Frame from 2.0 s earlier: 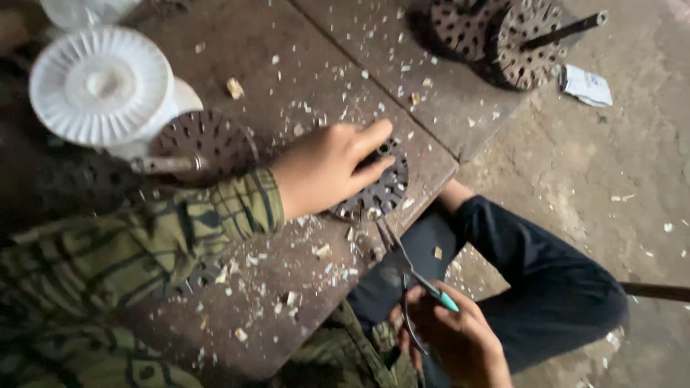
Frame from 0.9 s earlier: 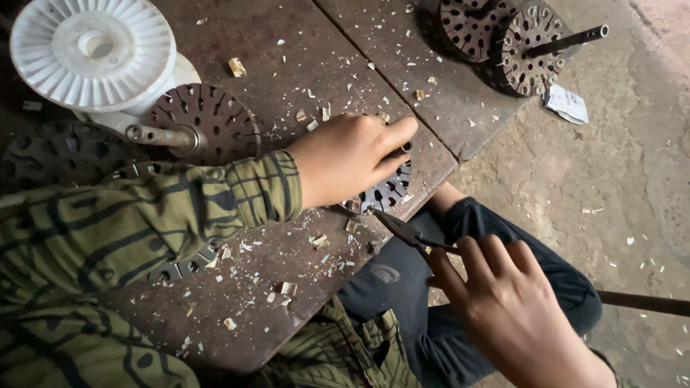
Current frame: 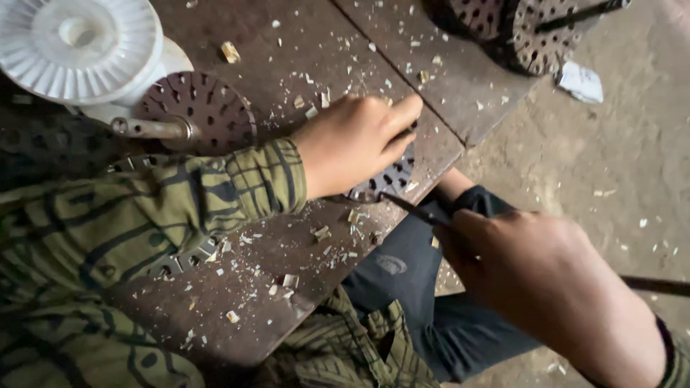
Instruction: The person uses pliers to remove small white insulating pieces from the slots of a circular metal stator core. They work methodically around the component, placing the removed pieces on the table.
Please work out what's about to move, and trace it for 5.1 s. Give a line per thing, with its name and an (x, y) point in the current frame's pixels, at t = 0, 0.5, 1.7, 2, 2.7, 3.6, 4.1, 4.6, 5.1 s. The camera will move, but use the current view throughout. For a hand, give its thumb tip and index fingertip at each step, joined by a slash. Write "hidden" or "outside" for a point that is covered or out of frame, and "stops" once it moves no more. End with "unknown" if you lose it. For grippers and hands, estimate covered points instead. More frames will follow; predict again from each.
needle-nose pliers with teal grip: (427, 217) (431, 210) (425, 213) (414, 191) (371, 248) (433, 246) (402, 227) (390, 215) (354, 283)
dark slotted stator core with shaft: (375, 165) (374, 164) (367, 160) (364, 159) (360, 147) (366, 147) (371, 149) (368, 150) (365, 139)
left hand: (408, 136)/(401, 121) (413, 141)/(410, 117) (412, 127)/(403, 110) (412, 129)/(402, 109) (403, 99)/(384, 87) (402, 112)/(378, 98) (400, 122)/(379, 117) (406, 144)/(398, 128) (392, 103)/(366, 104)
right hand: (455, 243)/(462, 228) (444, 235)/(467, 233) (440, 238)/(456, 243) (446, 205)/(470, 209) (392, 263)/(396, 277) (437, 270)/(448, 246) (418, 264)/(414, 227) (413, 241)/(407, 217) (372, 312)/(379, 298)

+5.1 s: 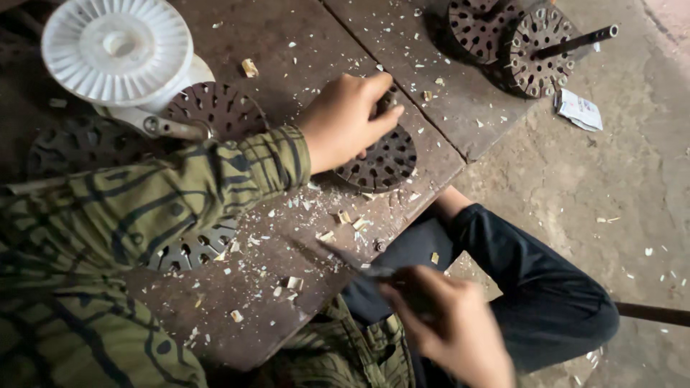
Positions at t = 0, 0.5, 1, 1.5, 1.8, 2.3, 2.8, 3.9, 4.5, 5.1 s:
needle-nose pliers with teal grip: (370, 271) (571, 227) (531, 231) (497, 223) (475, 210) (471, 200) (466, 194) (499, 163) (503, 120) (501, 129)
dark slotted stator core with shaft: (374, 154) (381, 149) (366, 156) (320, 94) (297, 110) (310, 84) stops
stator core with white slot insulators: hidden hidden outside outside outside outside outside (441, 114) (451, 106) (456, 103)
left hand: (401, 108)/(378, 111) (405, 106)/(380, 110) (378, 125)/(347, 125) (330, 58)/(295, 49) (323, 76)/(295, 55) outside outside (463, 68)/(441, 70) (473, 64)/(469, 24) (480, 67)/(476, 36)
right hand: (388, 297)/(394, 285) (558, 248)/(543, 243) (515, 241)/(508, 241) (485, 232)/(481, 232) (469, 220)/(464, 220) (467, 214)/(461, 209) (463, 207)/(454, 206) (498, 192)/(507, 181) (505, 154)/(514, 140) (496, 142)/(503, 157)

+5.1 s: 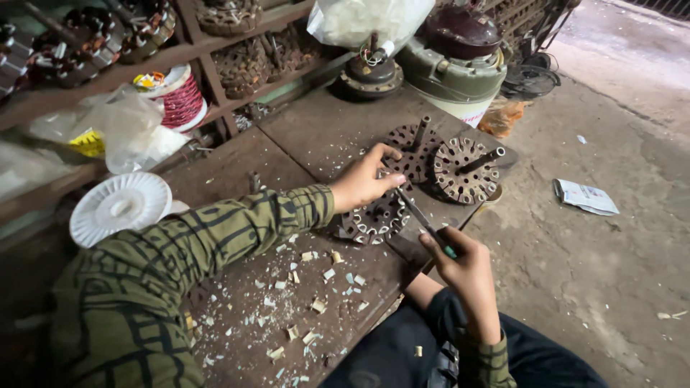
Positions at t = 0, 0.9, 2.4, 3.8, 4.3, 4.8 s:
needle-nose pliers with teal grip: (426, 225) (460, 228) (419, 239) (423, 217) (664, 301) (404, 217)
stator core with white slot insulators: (373, 210) (376, 206) (377, 203) (389, 202) stops
left hand: (400, 179)/(395, 157) (403, 177)/(396, 166) (395, 157)/(398, 167) (414, 158)/(400, 161) (423, 150)/(401, 171) (412, 152)/(400, 156)
right hand: (423, 237)/(437, 249) (467, 252)/(461, 249) (451, 254)/(427, 261) (455, 244)/(447, 253) (610, 298)/(625, 267) (428, 265)/(411, 260)

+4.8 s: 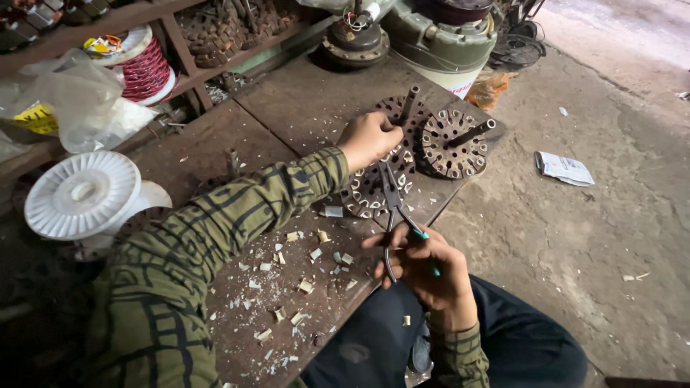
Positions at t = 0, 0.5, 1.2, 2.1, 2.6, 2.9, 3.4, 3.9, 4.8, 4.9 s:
needle-nose pliers with teal grip: (392, 199) (402, 196) (414, 194) (615, 289) (411, 200) (413, 195) (420, 204) (532, 232) (424, 202) (425, 201)
stator core with white slot insulators: (377, 182) (375, 183) (385, 186) (397, 181) (393, 185) (395, 187) (401, 181) stops
left hand: (399, 130)/(387, 134) (399, 132)/(383, 131) (416, 137)/(400, 132) (438, 136)/(416, 141) (431, 131)/(411, 129) (433, 127)/(415, 128) (441, 126)/(428, 128) (442, 129)/(428, 133) (437, 126)/(428, 114) (439, 125)/(430, 114)
right hand: (417, 249)/(400, 245) (436, 229)/(413, 230) (445, 244)/(435, 236) (550, 299)/(533, 271) (431, 254)/(410, 242) (434, 245)/(420, 236) (426, 248)/(422, 233) (497, 277)/(490, 264) (426, 244)/(415, 239) (425, 244)/(415, 238)

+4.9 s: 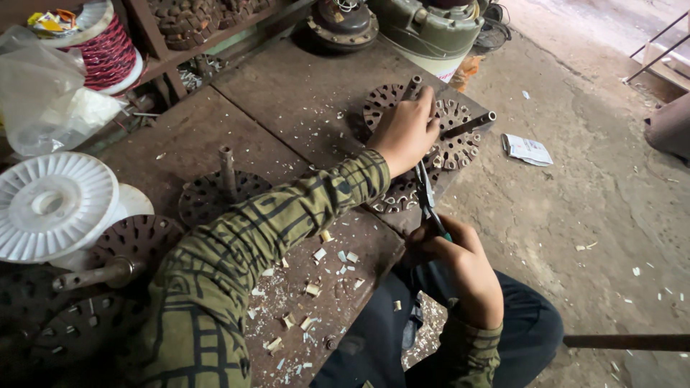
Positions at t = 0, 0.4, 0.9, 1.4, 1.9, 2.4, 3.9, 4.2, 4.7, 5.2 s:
needle-nose pliers with teal grip: (427, 199) (435, 204) (485, 219) (425, 194) (501, 217) (464, 197) (453, 214) (442, 211) (441, 209) (437, 207)
left hand: (437, 118)/(428, 107) (435, 119)/(424, 116) (434, 119)/(409, 138) (433, 122)/(406, 141) (437, 125)/(412, 136) (413, 150)/(414, 141) (370, 125)/(371, 127) (380, 100)/(379, 95) (420, 143)/(404, 132) (417, 146)/(409, 137)
right hand: (428, 243)/(417, 238) (455, 249)/(442, 234) (480, 251)/(462, 234) (435, 241)/(430, 235) (495, 258)/(489, 248) (454, 241)/(450, 235) (453, 260)/(444, 256) (438, 256)/(432, 250) (438, 252)/(427, 244) (435, 249)/(422, 241)

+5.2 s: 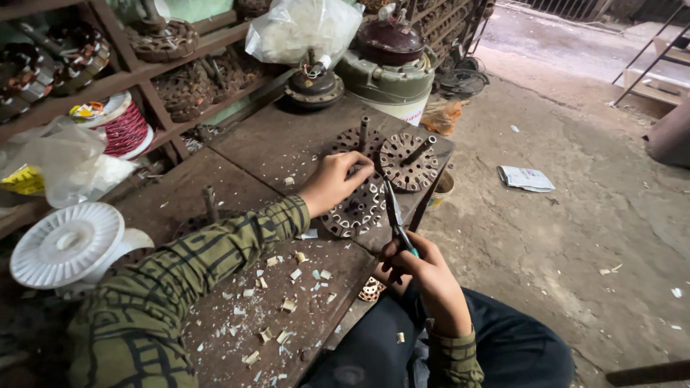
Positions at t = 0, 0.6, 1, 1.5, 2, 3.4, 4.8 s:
needle-nose pliers with teal grip: (396, 219) (374, 216) (381, 216) (350, 218) (348, 213) (365, 214) (376, 206)
left hand: (372, 171)/(367, 166) (357, 176)/(354, 170) (349, 182)/(343, 175) (337, 192)/(334, 176) (342, 190)/(335, 177) (360, 183)/(355, 168) (362, 182)/(361, 168)
right hand: (398, 255)/(388, 251) (385, 256)/(372, 250) (388, 252)/(374, 245) (370, 256)/(353, 249) (360, 257)/(359, 247) (378, 256)/(367, 247) (394, 243)/(382, 237)

